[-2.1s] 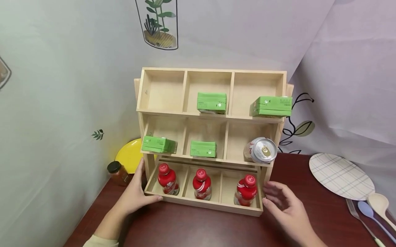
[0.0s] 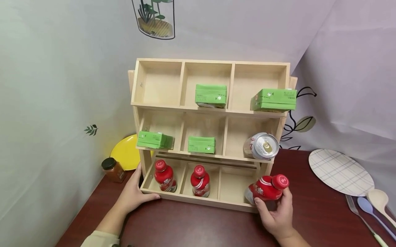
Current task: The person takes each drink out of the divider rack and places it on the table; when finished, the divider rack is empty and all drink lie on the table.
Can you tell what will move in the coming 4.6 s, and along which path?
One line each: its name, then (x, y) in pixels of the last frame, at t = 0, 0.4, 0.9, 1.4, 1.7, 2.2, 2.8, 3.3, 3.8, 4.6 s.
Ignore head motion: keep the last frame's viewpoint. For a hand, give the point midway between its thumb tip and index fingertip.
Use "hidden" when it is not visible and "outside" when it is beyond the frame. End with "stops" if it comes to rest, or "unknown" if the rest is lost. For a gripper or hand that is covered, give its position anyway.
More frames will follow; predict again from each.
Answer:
red drink bottle: (265, 189) (276, 186) (285, 181) (285, 175) (284, 171) (285, 161) (286, 151) (286, 145) (286, 142) (286, 141)
right hand: (265, 191) (278, 189) (288, 182) (285, 178) (284, 175) (285, 164) (286, 153) (283, 149) stops

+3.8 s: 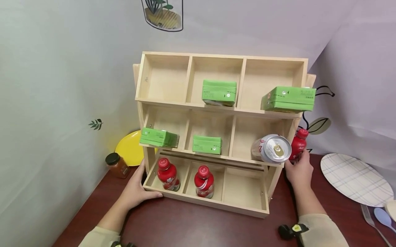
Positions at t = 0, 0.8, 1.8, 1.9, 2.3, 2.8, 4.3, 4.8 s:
right hand: (292, 152) (292, 154) (294, 156) (293, 157) (289, 166) (284, 188) (255, 214) (245, 208)

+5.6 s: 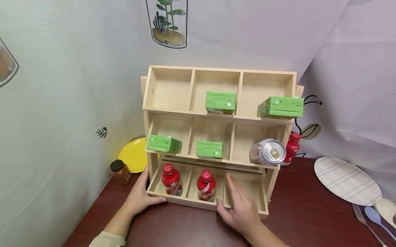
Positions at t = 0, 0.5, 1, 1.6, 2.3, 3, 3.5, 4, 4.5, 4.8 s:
red drink bottle: (206, 186) (206, 185) (207, 192) (214, 197) (221, 211) (231, 223) (237, 222) (262, 225) (288, 222) (301, 209)
right hand: (221, 192) (206, 188) (206, 194) (214, 196) (215, 214) (226, 227) (231, 228) (257, 230) (285, 228) (297, 216)

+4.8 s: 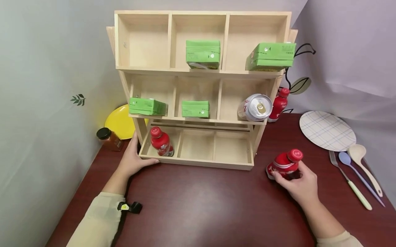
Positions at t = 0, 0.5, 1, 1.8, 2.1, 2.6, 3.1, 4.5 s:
red drink bottle: (284, 164) (291, 148) (292, 135) (295, 125) (295, 122) (297, 115) (297, 109) (297, 111)
right hand: (280, 170) (285, 153) (286, 141) (292, 129) (292, 125) (293, 118) (295, 113) (276, 141)

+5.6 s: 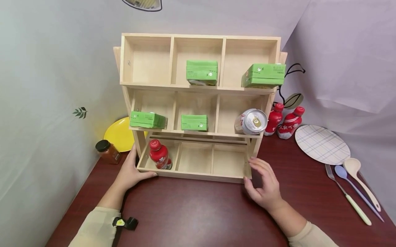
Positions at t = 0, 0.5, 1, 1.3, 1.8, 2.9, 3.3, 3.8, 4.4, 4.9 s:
red drink bottle: (160, 154) (160, 154) (160, 154) (160, 154) (160, 154) (159, 158) (171, 162) (186, 168) (213, 184) (237, 184)
right hand: (247, 172) (218, 174) (194, 171) (180, 167) (167, 162) (159, 161) (168, 163) (184, 169) (212, 185) (237, 185)

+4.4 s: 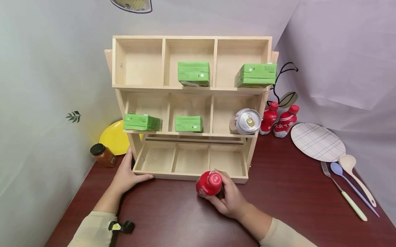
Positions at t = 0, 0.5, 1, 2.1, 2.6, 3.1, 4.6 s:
red drink bottle: (209, 185) (233, 184) (263, 187) (274, 157) (273, 141) (272, 134) (270, 127)
right hand: (207, 185) (232, 186) (266, 192) (276, 163) (273, 146) (272, 139) (283, 119)

